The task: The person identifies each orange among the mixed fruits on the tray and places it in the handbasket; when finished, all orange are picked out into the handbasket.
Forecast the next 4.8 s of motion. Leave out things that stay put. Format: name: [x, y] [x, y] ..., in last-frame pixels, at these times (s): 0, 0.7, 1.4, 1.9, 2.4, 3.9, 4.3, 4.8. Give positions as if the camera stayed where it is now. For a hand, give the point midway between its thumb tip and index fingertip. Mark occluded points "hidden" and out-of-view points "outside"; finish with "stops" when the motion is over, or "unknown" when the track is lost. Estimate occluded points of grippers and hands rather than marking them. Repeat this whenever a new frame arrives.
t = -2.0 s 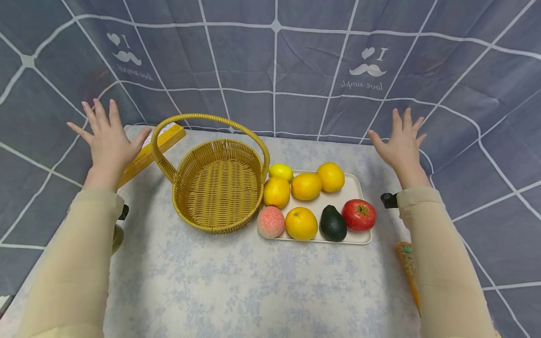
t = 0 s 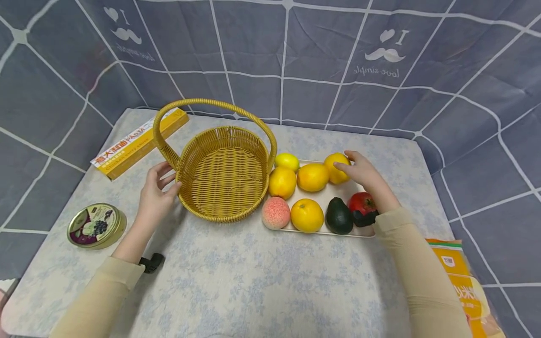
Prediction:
orange: [336, 168] [337, 168] [343, 169] [324, 170] [256, 186] [207, 196] [207, 201] [207, 201]
left hand: [170, 171] [174, 174] [175, 176] [175, 178] [173, 180] stops
right hand: [338, 157] [340, 164] [346, 165] [328, 167] [258, 183] [208, 189] [211, 190] [295, 171]

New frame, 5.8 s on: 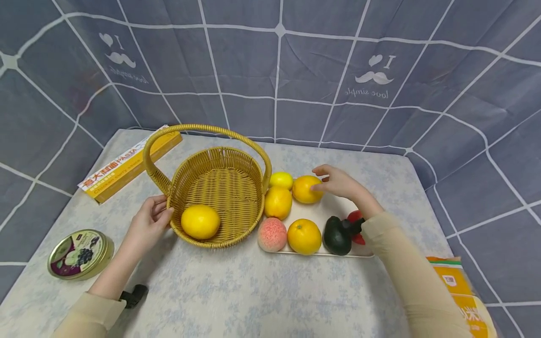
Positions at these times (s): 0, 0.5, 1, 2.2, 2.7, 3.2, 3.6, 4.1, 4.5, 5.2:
orange: [307, 190] [306, 190] [305, 192] [224, 191] [204, 169] [197, 189] [198, 189] stops
right hand: [310, 179] [303, 184] [301, 191] [223, 186] [203, 165] [196, 182] [198, 179] [201, 183] [258, 197] [308, 228]

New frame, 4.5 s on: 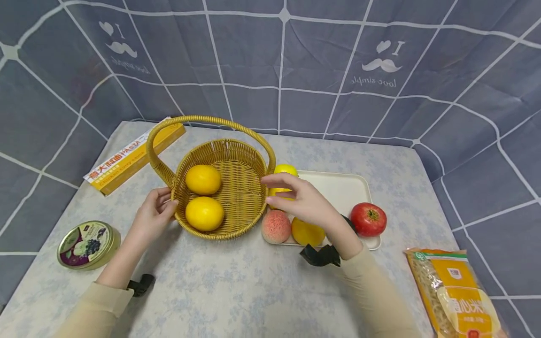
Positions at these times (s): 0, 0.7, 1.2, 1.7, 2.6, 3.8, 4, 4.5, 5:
orange: [308, 231] [308, 231] [308, 231] [308, 229] [306, 215] [226, 159] [227, 158] [233, 167] [228, 164]
right hand: [261, 191] [312, 221] [304, 224] [301, 228] [298, 213] [219, 150] [220, 152] [223, 158] [222, 158]

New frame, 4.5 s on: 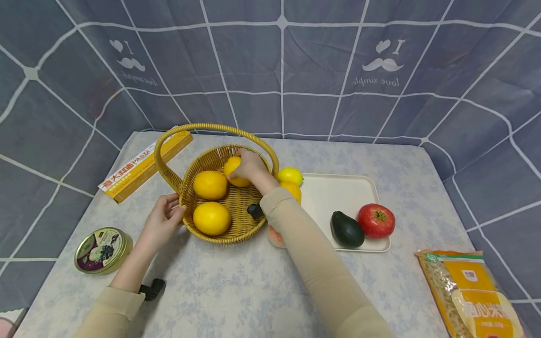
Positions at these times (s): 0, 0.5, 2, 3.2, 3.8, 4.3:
right hand: [228, 163] [227, 162] [292, 184] [286, 193] stops

